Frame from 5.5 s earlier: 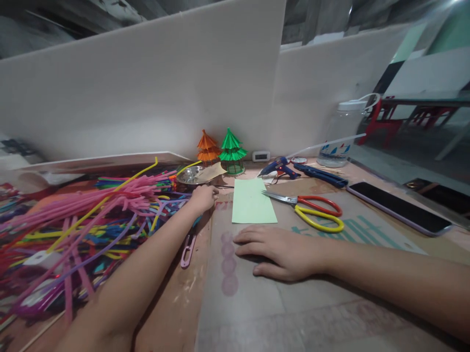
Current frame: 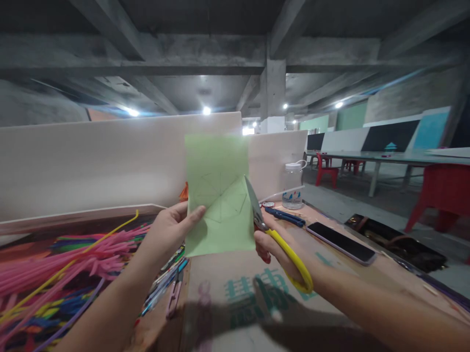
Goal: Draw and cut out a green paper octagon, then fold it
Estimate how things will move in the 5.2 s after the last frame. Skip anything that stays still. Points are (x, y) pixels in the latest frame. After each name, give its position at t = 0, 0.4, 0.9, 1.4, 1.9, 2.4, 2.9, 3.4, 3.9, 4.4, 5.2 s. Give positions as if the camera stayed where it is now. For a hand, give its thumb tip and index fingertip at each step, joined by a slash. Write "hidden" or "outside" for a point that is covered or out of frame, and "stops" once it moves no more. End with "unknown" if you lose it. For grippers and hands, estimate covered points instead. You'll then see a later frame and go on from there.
light green paper sheet: (219, 197) (215, 198) (219, 202) (217, 200) (217, 202) (217, 202) (216, 210) (219, 219) stops
red and yellow handled scissors: (269, 233) (268, 235) (268, 236) (268, 234) (268, 233) (267, 232) (260, 238) stops
left hand: (208, 208)/(211, 207) (208, 209)/(211, 207) (210, 208)/(201, 225) (213, 211)/(212, 213) (211, 208)/(211, 211) (212, 208)/(208, 217) (212, 210)/(209, 219) (216, 218)/(216, 223) (218, 221)/(218, 226) stops
right hand: (252, 234)/(253, 233) (249, 241)/(253, 234) (247, 240)/(254, 235) (248, 240)/(256, 234) (244, 240)/(253, 235) (244, 239)/(250, 235) (241, 242)/(245, 238) (242, 246)/(245, 241) (240, 243)/(240, 237) stops

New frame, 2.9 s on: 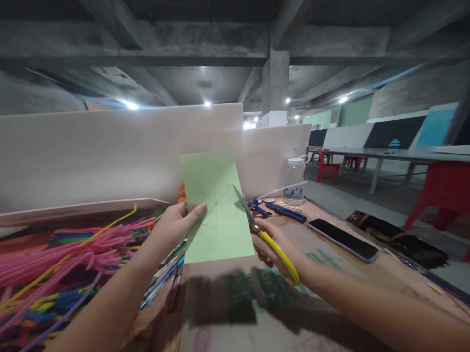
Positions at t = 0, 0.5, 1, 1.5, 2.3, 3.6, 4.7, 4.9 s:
light green paper sheet: (216, 204) (219, 214) stops
left hand: (212, 205)/(209, 214) (216, 213)/(215, 218) (217, 216)/(217, 221) (217, 216)/(216, 222) (217, 217)/(216, 222) (216, 217)/(211, 225) (213, 210)/(213, 218) (216, 211)/(214, 221)

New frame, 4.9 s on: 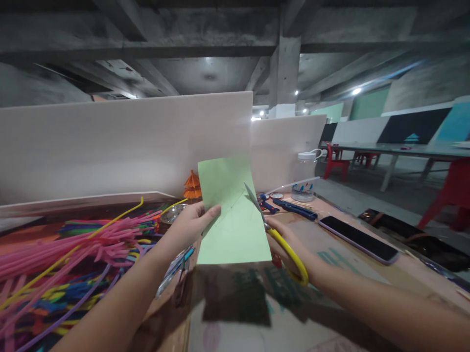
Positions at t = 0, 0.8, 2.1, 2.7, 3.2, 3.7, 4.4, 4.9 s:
light green paper sheet: (231, 209) (236, 223) (228, 217) stops
left hand: (224, 206)/(222, 216) (229, 219)/(227, 224) (221, 204)/(216, 211) stops

